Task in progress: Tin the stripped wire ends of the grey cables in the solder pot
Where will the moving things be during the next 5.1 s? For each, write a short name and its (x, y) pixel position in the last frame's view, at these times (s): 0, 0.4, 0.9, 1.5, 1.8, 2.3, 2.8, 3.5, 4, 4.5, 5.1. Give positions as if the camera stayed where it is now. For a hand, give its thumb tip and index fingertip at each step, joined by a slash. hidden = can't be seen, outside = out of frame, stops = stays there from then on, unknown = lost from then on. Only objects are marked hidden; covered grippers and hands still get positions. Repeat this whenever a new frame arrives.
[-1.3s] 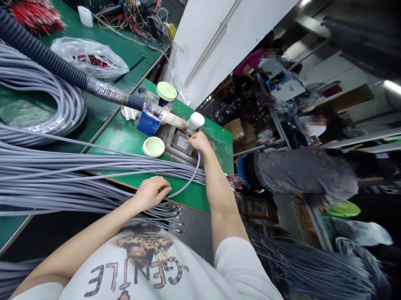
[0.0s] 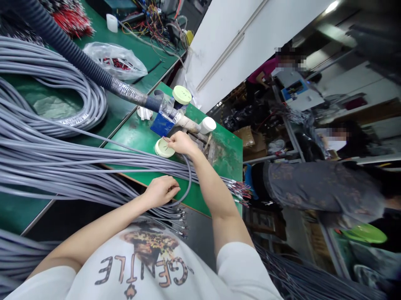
grey cable with stripped wire ends: (190, 177) (205, 173) (204, 172) (209, 176) (196, 195) (192, 190) (187, 205) (181, 220) (177, 222) (178, 221) (179, 209)
left hand: (179, 189)/(178, 191) (179, 188)/(178, 190) (180, 187)/(178, 190) (180, 187)/(178, 190) (182, 180)/(181, 173) (187, 188)/(185, 185) (191, 190)/(188, 191) (187, 205)/(185, 209) (184, 206)/(180, 209) (185, 203)/(182, 203) (178, 180)/(177, 183)
right hand: (170, 145)/(172, 148) (192, 143)/(196, 148) (201, 147)/(201, 149) (202, 146)/(207, 152) (186, 171)/(190, 180) (191, 188)/(190, 172) (193, 185)/(194, 179) (197, 195)/(187, 185) (205, 178)/(206, 184) (186, 184)/(184, 183) (178, 198)/(170, 194)

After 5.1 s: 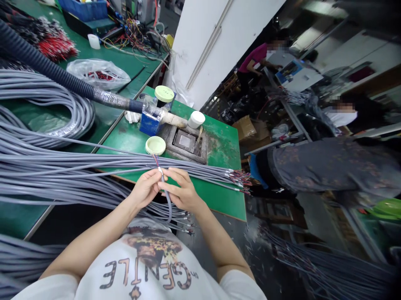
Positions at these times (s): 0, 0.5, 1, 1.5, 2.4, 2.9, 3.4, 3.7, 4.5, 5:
grey cable with stripped wire ends: (169, 200) (200, 153) (187, 147) (187, 147) (199, 150) (203, 150) (185, 195) (184, 208) (183, 222) (185, 220)
left hand: (163, 172)/(165, 176) (182, 244)/(195, 238) (178, 201)/(180, 202) (178, 201)/(179, 201) (178, 201)/(181, 200) (179, 203)/(183, 203) (175, 181)/(180, 180) (176, 185)/(180, 187) (183, 194)/(176, 203) (177, 188)/(174, 187)
right hand: (168, 190)/(159, 187) (178, 132)/(173, 133) (164, 128)/(161, 130) (164, 127)/(163, 130) (198, 129)/(196, 131) (199, 130)/(197, 131) (183, 195)/(179, 188) (182, 207)/(179, 199) (179, 209)/(175, 217) (183, 204)/(180, 211)

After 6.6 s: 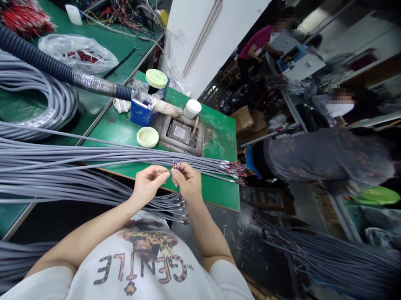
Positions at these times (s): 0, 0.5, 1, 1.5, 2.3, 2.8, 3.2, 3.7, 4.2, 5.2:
grey cable with stripped wire ends: (182, 188) (198, 169) (193, 164) (198, 163) (203, 189) (217, 212) (181, 219) (186, 218) (173, 213) (198, 226)
left hand: (169, 173)/(167, 174) (167, 166)/(169, 166) (167, 165)/(169, 166) (167, 165)/(169, 166) (168, 168)/(169, 168) (171, 170)/(172, 169) (174, 163)/(175, 158) (186, 215)/(185, 216) (168, 209)/(167, 209) (203, 201)/(195, 207)
right hand: (173, 169)/(174, 173) (192, 133)/(194, 139) (186, 134)/(187, 137) (187, 132)/(190, 140) (200, 162)/(197, 176) (220, 188)/(216, 203) (210, 213)/(206, 217) (199, 214)/(202, 221) (184, 206)/(184, 212) (198, 209)/(193, 217)

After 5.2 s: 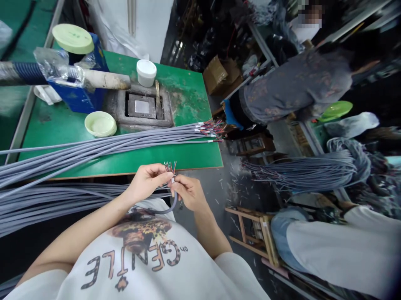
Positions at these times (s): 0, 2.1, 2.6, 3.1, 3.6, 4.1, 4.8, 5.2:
grey cable with stripped wire ends: (175, 198) (166, 196) (166, 196) hidden hidden hidden hidden hidden
grey cable with stripped wire ends: hidden hidden hidden hidden (195, 154) (159, 174) (156, 177) (155, 170)
left hand: (173, 174)/(169, 182) (147, 186)/(148, 184) (128, 146)/(127, 142) (134, 149)/(132, 144) (151, 186)/(154, 180) (135, 156)/(133, 157) (144, 157)/(144, 161) (135, 155)/(134, 160)

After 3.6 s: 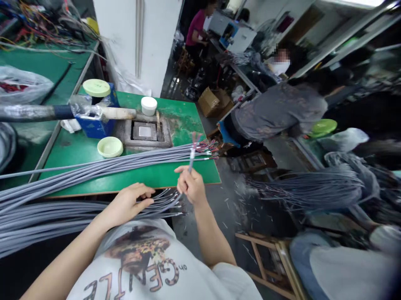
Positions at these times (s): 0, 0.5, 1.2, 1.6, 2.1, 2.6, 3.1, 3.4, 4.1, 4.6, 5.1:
grey cable with stripped wire ends: (190, 170) (159, 189) (157, 191) (155, 183) (144, 172) (148, 167) (165, 158) (166, 159) (148, 163) (150, 163) (165, 158)
left hand: (153, 200)/(155, 195) (139, 172)/(138, 172) (147, 172)/(146, 176) (139, 170)/(138, 175) (130, 173)/(131, 176) (132, 176)/(134, 178) stops
right hand: (186, 169)/(178, 170) (153, 192)/(149, 197) (150, 183)/(154, 172) (145, 170)/(143, 172) (113, 143)/(125, 150) (111, 145)/(117, 149) (142, 128)/(147, 134) (146, 131)/(150, 134) (111, 141)/(120, 146) (116, 138)/(123, 143) (147, 130)/(151, 134)

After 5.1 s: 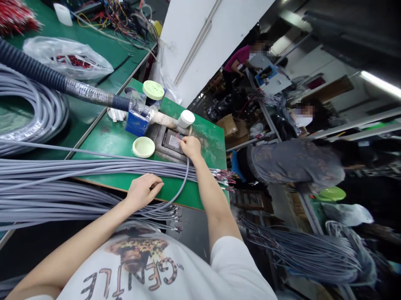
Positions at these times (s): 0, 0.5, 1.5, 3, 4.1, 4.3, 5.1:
grey cable with stripped wire ends: (187, 173) (188, 173) (169, 201) (167, 214) (169, 218) (167, 214) (166, 220)
left hand: (161, 183)/(160, 185) (162, 183)/(161, 185) (166, 179)/(164, 181) (172, 204)/(173, 201) (175, 207)/(174, 203) (173, 201)/(171, 199) (165, 201)/(166, 202)
right hand: (180, 141)/(181, 145) (180, 140)/(182, 148) (168, 200)/(158, 200) (179, 195)/(170, 182) (175, 187)/(173, 187) (171, 184)/(170, 187) (163, 182)/(167, 183)

